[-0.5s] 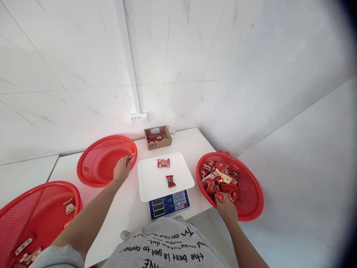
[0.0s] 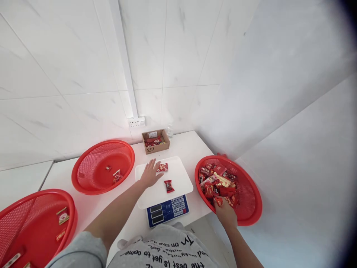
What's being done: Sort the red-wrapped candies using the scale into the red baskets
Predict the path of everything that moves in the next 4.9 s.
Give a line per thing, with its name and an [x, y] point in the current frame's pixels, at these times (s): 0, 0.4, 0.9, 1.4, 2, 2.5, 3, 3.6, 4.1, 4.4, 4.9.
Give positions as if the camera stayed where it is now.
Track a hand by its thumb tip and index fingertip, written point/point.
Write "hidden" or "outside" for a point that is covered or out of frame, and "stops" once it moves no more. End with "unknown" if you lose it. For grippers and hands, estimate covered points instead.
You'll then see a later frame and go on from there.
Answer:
red and cream patterned candy: [162, 167] [169, 173] [145, 167] [126, 170] [100, 175] stops
small dark red candy: [169, 186] [169, 185] [143, 171] hidden hidden hidden hidden hidden hidden hidden hidden
flat orange-red candy packet: [218, 201] [219, 201] [218, 201] [217, 200] [174, 205] [156, 180] stops
left hand: [162, 172]/[159, 162] [173, 188]/[172, 176] [147, 170]/[145, 164] unknown
right hand: [216, 200]/[215, 199] [216, 199]/[215, 199] [216, 199]/[214, 198] [215, 198]/[215, 198] [174, 209]/[172, 190] [206, 193]/[204, 186] [209, 200]/[213, 191] [212, 192]/[214, 191] [208, 202]/[212, 194] [205, 196]/[211, 191] [211, 195]/[211, 190]

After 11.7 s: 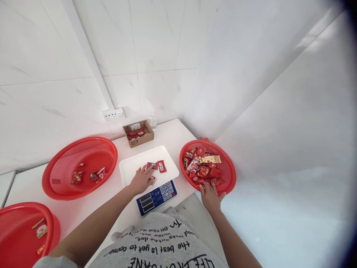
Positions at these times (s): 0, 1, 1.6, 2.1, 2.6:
left hand: [154, 180]/[155, 171] [160, 177]/[161, 164] [160, 177]/[160, 169] [159, 177]/[158, 172] [159, 178]/[158, 172]

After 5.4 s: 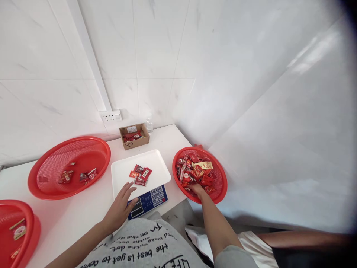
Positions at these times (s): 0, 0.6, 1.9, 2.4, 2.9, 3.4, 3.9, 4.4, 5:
red square candy packet: hidden hidden hidden hidden hidden [197, 183] [181, 184] [152, 189] [148, 182]
red candy with white emblem: hidden hidden hidden hidden [194, 183] [193, 182] [177, 185] [136, 206] [131, 207]
dark red printed candy packet: hidden hidden hidden hidden hidden hidden hidden [129, 193] [144, 195]
left hand: [136, 198]/[137, 190] [136, 199]/[138, 191] [137, 200]/[139, 192] [137, 200]/[139, 192] [140, 199]/[141, 192] [141, 200]/[142, 192] [144, 194]/[146, 190] [134, 189]/[138, 189] [144, 202]/[144, 209]

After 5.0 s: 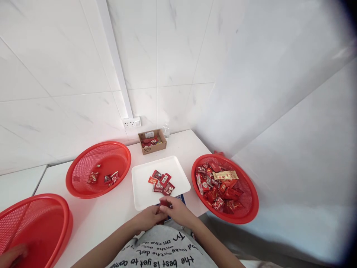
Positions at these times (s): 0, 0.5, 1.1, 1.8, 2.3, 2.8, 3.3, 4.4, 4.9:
red candy with white lettering: [159, 187] [159, 187] [159, 187] [159, 187] [159, 187] [153, 190] stops
red candy with white emblem: [154, 214] [150, 214] [149, 195] [151, 192] [148, 195] [146, 199] stops
dark red printed candy packet: [165, 203] [177, 202] [177, 204] [177, 208] [178, 208] [179, 209] [205, 205] [218, 213] [213, 201]
left hand: [166, 212]/[166, 219] [155, 205]/[154, 199] [151, 200]/[151, 190] [163, 204]/[164, 190] [159, 207]/[159, 192] [161, 207]/[161, 193] [173, 196]/[174, 183] [170, 191]/[176, 183] [175, 189]/[178, 179]
right hand: [162, 207]/[160, 203] [179, 194]/[178, 197] [181, 196]/[180, 200] [180, 199]/[180, 204] [180, 200]/[180, 205] [181, 201]/[181, 205] [207, 189]/[206, 196] [213, 197]/[214, 191] unknown

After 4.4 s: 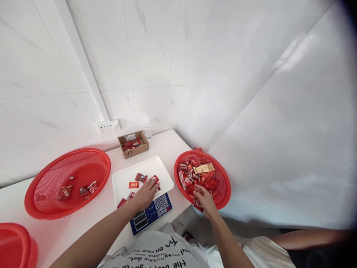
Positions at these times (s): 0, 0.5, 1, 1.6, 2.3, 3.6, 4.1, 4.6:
dark red candy packet: [141, 177] [141, 177] [141, 177] [141, 177] [144, 176] [145, 172] [144, 169] [144, 169]
red candy with white lettering: [132, 196] [132, 196] [132, 196] [132, 196] [132, 196] [132, 196] [132, 196] [139, 189]
red candy with white emblem: [122, 203] [122, 203] [122, 203] [122, 203] [122, 203] [122, 203] [122, 203] [132, 195]
dark red printed candy packet: [199, 205] [193, 194] [185, 180] [206, 182] [194, 210] stops
left hand: [154, 193]/[160, 184] [158, 190]/[162, 179] [168, 163]/[183, 167] [152, 173]/[157, 177] [138, 179]/[141, 172] [151, 190]/[153, 179] [140, 182]/[142, 174] [133, 194]/[137, 185]

